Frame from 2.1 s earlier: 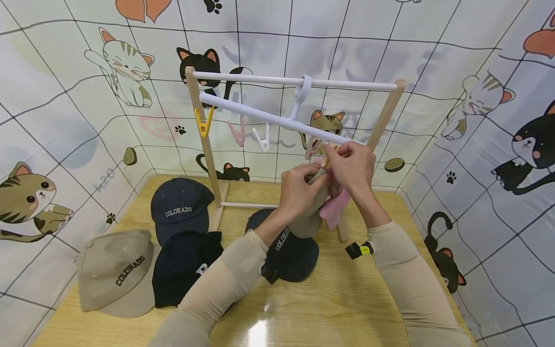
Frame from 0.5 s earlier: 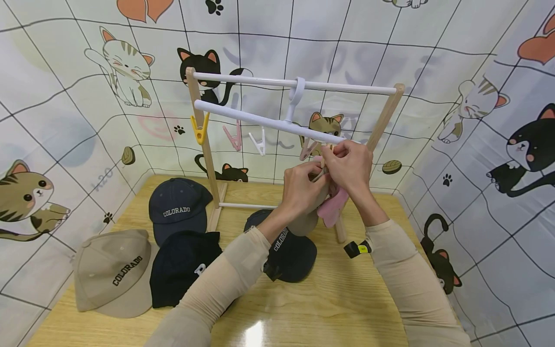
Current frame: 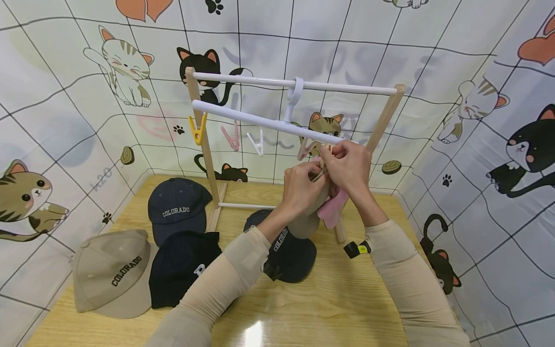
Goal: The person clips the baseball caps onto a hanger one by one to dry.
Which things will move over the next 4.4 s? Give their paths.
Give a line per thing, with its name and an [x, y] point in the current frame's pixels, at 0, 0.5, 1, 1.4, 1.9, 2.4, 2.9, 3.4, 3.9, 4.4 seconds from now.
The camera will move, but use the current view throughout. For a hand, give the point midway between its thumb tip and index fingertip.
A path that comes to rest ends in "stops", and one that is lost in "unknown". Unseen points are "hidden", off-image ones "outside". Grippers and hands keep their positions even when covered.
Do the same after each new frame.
khaki baseball cap: [307, 215] [308, 215] [308, 215] [304, 214] [304, 215] [303, 214] [307, 203] [313, 193] [314, 189] [306, 189]
left hand: [330, 175] [331, 175] [330, 174] [327, 173] [329, 172] [327, 172] [326, 169] [328, 169] [326, 173] [304, 180]
right hand: [330, 152] [329, 152] [329, 154] [327, 155] [328, 156] [329, 155] [336, 156] [339, 158] [338, 162] [338, 167]

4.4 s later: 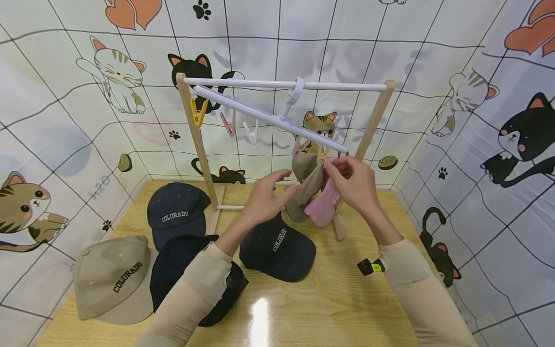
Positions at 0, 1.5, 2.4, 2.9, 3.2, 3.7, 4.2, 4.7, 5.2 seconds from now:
left hand: [298, 179] [256, 217] [254, 223] [254, 224] [255, 225] [260, 225] stops
right hand: [331, 165] [307, 162] [302, 150] [297, 147] [296, 147] [297, 146] [293, 141] stops

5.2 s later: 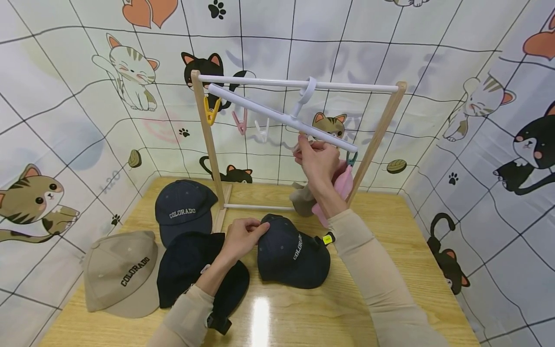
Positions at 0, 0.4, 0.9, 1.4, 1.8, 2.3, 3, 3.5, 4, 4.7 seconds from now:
navy Colorado baseball cap: [291, 252] [291, 251] [289, 250] [288, 248] [288, 248] [286, 246] [279, 223] [282, 210] [286, 203] [287, 202]
left hand: [271, 227] [271, 226] [272, 223] [277, 219] [279, 217] [285, 214] [285, 196] [290, 181] [293, 173] [299, 173]
right hand: [305, 139] [305, 142] [306, 144] [308, 146] [307, 148] stops

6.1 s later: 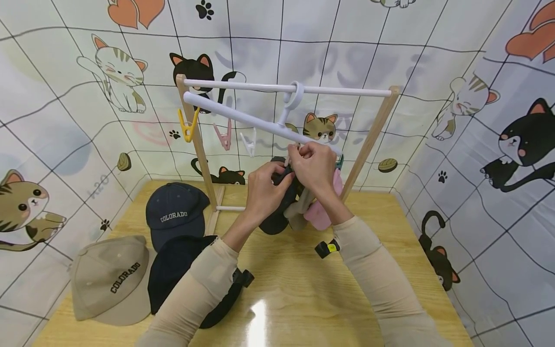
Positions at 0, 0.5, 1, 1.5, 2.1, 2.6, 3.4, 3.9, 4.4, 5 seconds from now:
navy Colorado baseball cap: [280, 203] [282, 203] [281, 203] [281, 204] [281, 203] [281, 200] [279, 188] [279, 185] [277, 181] [278, 179]

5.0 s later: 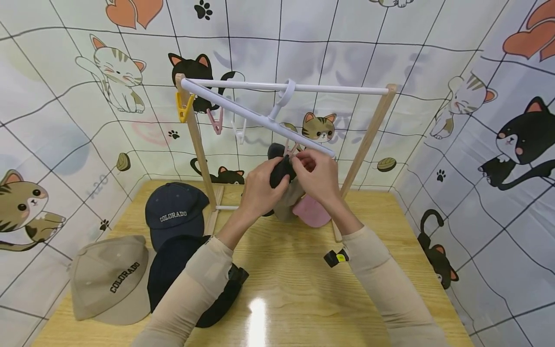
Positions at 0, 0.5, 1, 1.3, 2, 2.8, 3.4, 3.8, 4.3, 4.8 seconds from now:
navy Colorado baseball cap: [277, 178] [276, 179] [272, 182] [261, 191] stops
left hand: [289, 167] [287, 171] [281, 180] [274, 188] [234, 204] [200, 221] [186, 230] [183, 236] [179, 241] [178, 251]
right hand: [297, 158] [298, 162] [296, 168] [294, 171] [282, 171] [270, 167] [260, 164] [252, 159] [250, 151] [247, 141]

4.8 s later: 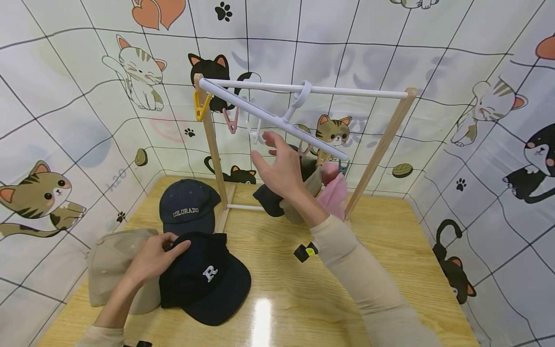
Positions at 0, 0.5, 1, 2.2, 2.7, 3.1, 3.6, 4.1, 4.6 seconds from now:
black baseball cap with letter R: [205, 277] [206, 277] [207, 276] [212, 275] [216, 273] [221, 269] [229, 253] [240, 232] [249, 212]
left hand: [189, 247] [191, 247] [193, 244] [202, 244] [208, 242] [219, 238] [233, 227] [244, 207] [255, 185]
right hand: [261, 142] [256, 135] [252, 130] [247, 127] [254, 132] [261, 136] [265, 141] stops

